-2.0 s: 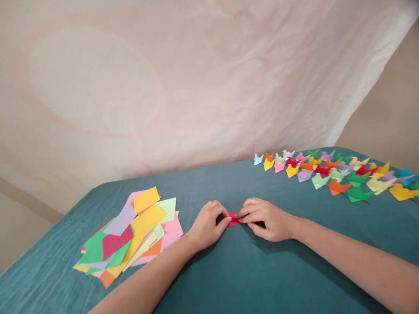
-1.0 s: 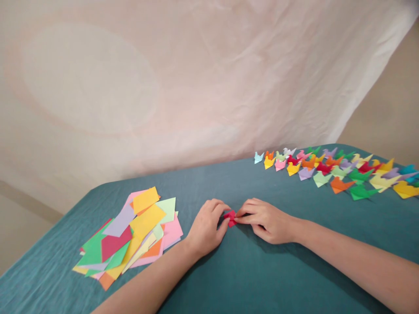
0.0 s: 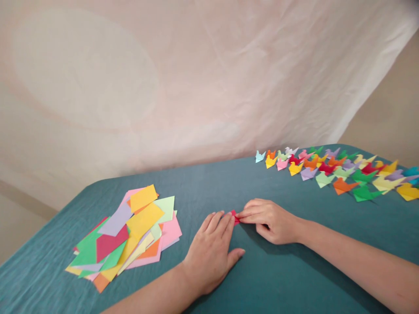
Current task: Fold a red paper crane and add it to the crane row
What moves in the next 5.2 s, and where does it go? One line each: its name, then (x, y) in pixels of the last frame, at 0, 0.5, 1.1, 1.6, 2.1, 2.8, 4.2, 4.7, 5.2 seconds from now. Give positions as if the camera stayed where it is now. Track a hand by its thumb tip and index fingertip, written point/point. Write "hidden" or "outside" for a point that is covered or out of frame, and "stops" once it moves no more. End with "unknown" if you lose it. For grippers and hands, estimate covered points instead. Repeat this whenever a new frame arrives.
right hand: (258, 224)/(238, 226) (258, 226)/(240, 230) (257, 227)/(237, 227) (255, 227)/(237, 227) (250, 225)/(237, 226) (247, 228)/(235, 224) (245, 226)/(232, 225) (246, 223)/(233, 226) (251, 219)/(237, 226)

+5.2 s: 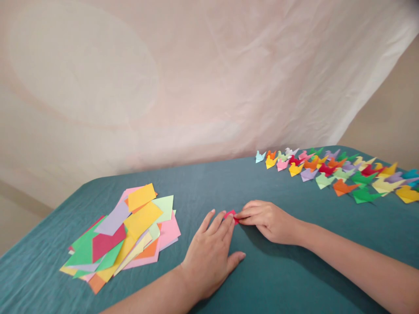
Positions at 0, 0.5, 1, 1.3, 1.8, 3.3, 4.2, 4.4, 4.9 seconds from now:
left hand: (247, 254)/(239, 221) (247, 255)/(239, 221) (248, 255)/(238, 222) (248, 255)/(239, 222) (249, 257)/(240, 223) (231, 235)/(229, 221) (236, 241)/(234, 222) (235, 239)/(231, 224) (232, 239)/(233, 225)
right hand: (252, 220)/(237, 226) (251, 222)/(239, 225) (246, 224)/(236, 224) (245, 225)/(237, 226) (244, 223)/(240, 228) (244, 224)/(237, 230) (244, 224)/(236, 229) (245, 223)/(236, 229) (243, 227)/(234, 227)

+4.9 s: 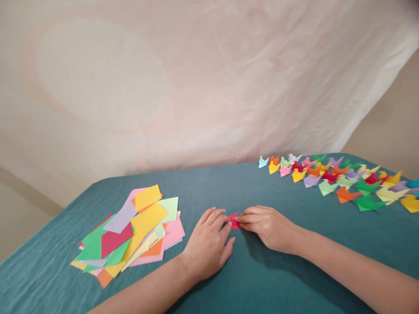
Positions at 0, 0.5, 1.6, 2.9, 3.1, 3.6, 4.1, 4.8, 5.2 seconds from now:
left hand: (235, 240)/(236, 227) (238, 239)/(238, 223) (237, 226)/(230, 216) (238, 221)/(239, 222) (239, 222)/(240, 219) (236, 222)/(238, 224) (241, 228)/(238, 228) (240, 226)/(238, 228) (238, 223)/(239, 228)
right hand: (246, 229)/(237, 229) (247, 228)/(237, 228) (252, 229)/(239, 230) (247, 221)/(245, 223) (247, 221)/(247, 226) (247, 222)/(249, 228) (246, 224)/(248, 227) (245, 222)/(248, 223) (247, 223)/(247, 223)

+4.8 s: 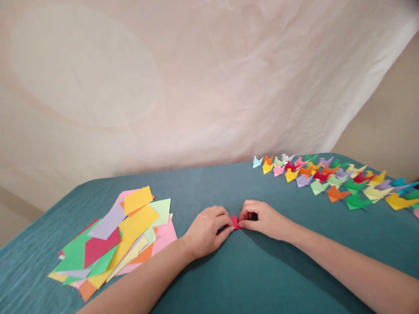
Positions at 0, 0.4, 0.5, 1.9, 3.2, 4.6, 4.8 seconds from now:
left hand: (234, 229)/(233, 231) (233, 226)/(233, 231) (232, 226)/(233, 231) (230, 223)/(231, 226) (232, 239)/(237, 229) stops
right hand: (240, 224)/(243, 225) (241, 225)/(242, 225) (242, 225)/(242, 225) (243, 224)/(243, 228) (240, 223)/(243, 226) (250, 224)/(236, 229) (247, 227)/(235, 229)

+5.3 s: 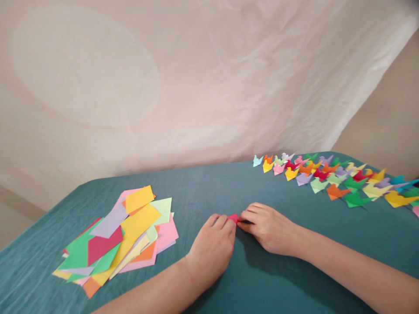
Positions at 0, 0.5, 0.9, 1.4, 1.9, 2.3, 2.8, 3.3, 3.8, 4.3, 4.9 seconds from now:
left hand: (232, 239)/(237, 227) (231, 239)/(236, 228) (232, 239)/(237, 227) (231, 235)/(236, 224) (228, 235)/(230, 228) (229, 234)/(231, 226) (229, 237)/(233, 225) (228, 234)/(234, 230) (231, 233)/(238, 227) (231, 229)/(233, 226) (230, 225)/(230, 225)
right hand: (245, 229)/(239, 229) (248, 227)/(241, 231) (249, 224)/(237, 227) (243, 228)/(238, 230) (243, 229)/(238, 229) (243, 230)/(233, 226) (244, 227)/(233, 225) (251, 218)/(231, 217) (239, 221)/(235, 216) (241, 220)/(242, 223) (240, 221)/(243, 224)

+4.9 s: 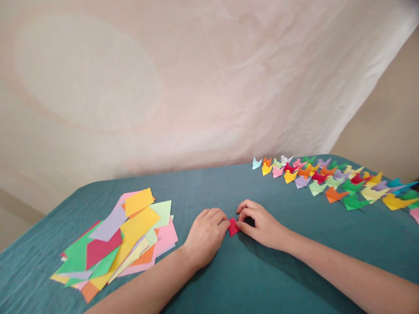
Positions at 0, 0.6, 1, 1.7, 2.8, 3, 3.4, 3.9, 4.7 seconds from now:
left hand: (229, 227)/(229, 228) (229, 228)/(231, 224) (229, 228)/(232, 223) (228, 235)/(232, 229) (232, 231)/(232, 227) (232, 231)/(232, 228) (231, 236)/(235, 232) (231, 255)/(237, 233) (233, 254)/(236, 233)
right hand: (239, 223)/(242, 227) (242, 226)/(236, 223) (239, 229)/(235, 232) (236, 226)/(237, 231) (236, 226)/(238, 229) stops

